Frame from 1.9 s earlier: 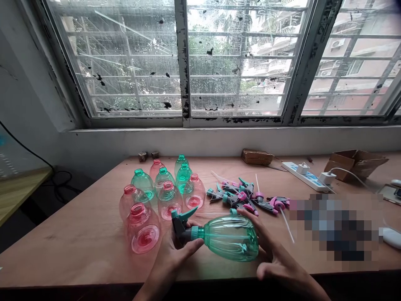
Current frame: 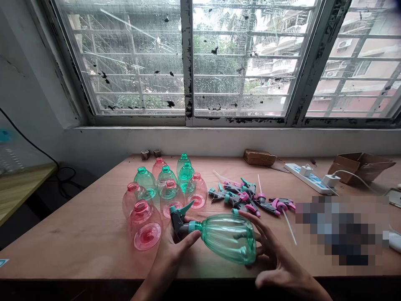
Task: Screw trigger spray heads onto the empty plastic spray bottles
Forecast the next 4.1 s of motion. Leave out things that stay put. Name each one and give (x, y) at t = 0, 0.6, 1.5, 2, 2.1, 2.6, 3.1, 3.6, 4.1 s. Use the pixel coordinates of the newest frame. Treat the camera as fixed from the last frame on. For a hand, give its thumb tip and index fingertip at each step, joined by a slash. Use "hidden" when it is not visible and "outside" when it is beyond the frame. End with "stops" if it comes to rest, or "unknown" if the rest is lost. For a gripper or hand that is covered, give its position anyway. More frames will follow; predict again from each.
right hand: (260, 285)/(244, 215) (249, 267)/(247, 212) (243, 263)/(246, 210) (244, 256)/(246, 210) (246, 255)/(246, 210) (247, 251)/(249, 207) (251, 249)/(244, 210) (246, 254)/(244, 210) (259, 249)/(249, 207)

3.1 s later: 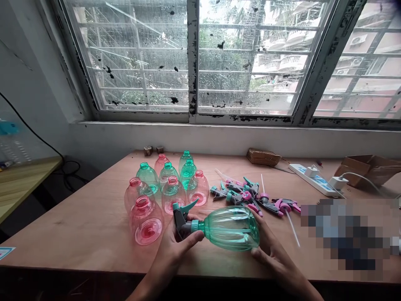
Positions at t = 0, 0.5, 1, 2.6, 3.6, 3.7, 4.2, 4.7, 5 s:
right hand: (253, 249)/(247, 209) (247, 254)/(247, 210) (261, 250)/(252, 206) (249, 260)/(249, 208) (247, 255)/(252, 207) (247, 253)/(251, 207) (249, 251)/(249, 209) (252, 246)/(248, 208) (246, 255)/(247, 210)

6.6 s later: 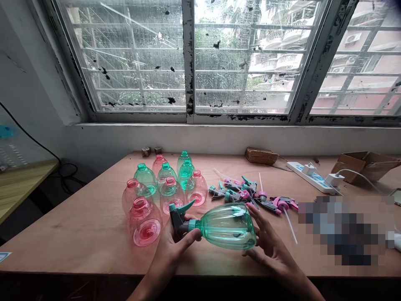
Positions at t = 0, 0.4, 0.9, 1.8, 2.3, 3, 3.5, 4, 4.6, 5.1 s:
right hand: (248, 246)/(250, 207) (248, 255)/(248, 207) (249, 261)/(247, 207) (248, 255)/(246, 207) (247, 253)/(243, 208) (248, 253)/(247, 206) (248, 245)/(250, 205) (250, 248)/(250, 205) (247, 250)/(246, 207) (247, 252)/(244, 208)

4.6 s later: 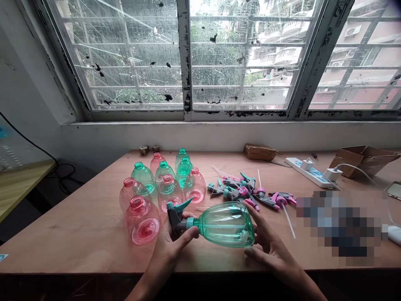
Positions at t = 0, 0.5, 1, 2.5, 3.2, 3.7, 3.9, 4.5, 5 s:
right hand: (245, 246)/(244, 203) (245, 248)/(243, 204) (247, 248)/(245, 202) (245, 246)/(245, 202) (247, 246)/(245, 201) (249, 252)/(242, 204) (251, 254)/(241, 204) (247, 254)/(242, 207) (242, 252)/(238, 206)

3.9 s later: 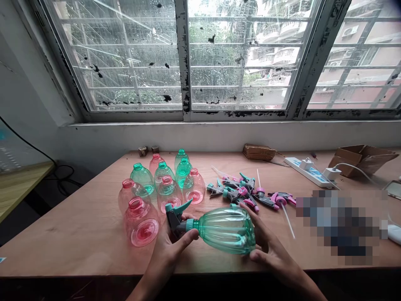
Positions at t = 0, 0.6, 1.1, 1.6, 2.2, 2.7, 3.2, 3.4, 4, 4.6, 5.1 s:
right hand: (250, 255)/(240, 204) (246, 255)/(241, 207) (241, 253)/(237, 207) stops

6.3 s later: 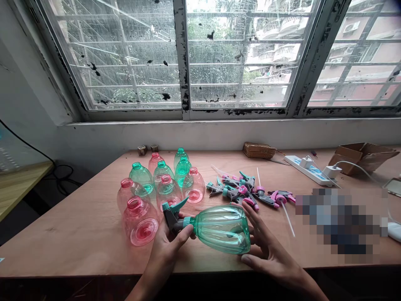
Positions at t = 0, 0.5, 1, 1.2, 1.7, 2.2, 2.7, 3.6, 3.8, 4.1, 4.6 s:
green plastic spray bottle with trigger head: (215, 228) (214, 228) (215, 227) (214, 226) (215, 225) (216, 231) (217, 232) (215, 228) (215, 230) (217, 230) (218, 236)
left hand: (190, 224)/(185, 217) (190, 224)/(184, 218) (190, 224)/(186, 218) (190, 223)/(187, 217) (192, 224)/(188, 216) (192, 224)/(189, 218) (193, 225)/(190, 219) (191, 221)/(188, 215) (190, 220)/(188, 216) (190, 223)/(186, 215) (181, 217)/(189, 214)
right hand: (243, 257)/(244, 203) (242, 256)/(239, 207) (242, 255)/(240, 204) (240, 256)/(247, 202) (241, 255)/(242, 204) (246, 266)/(240, 207) (244, 264)/(237, 208) (240, 255)/(239, 206) (241, 262)/(235, 207) (244, 261)/(237, 208) (242, 277)/(234, 214)

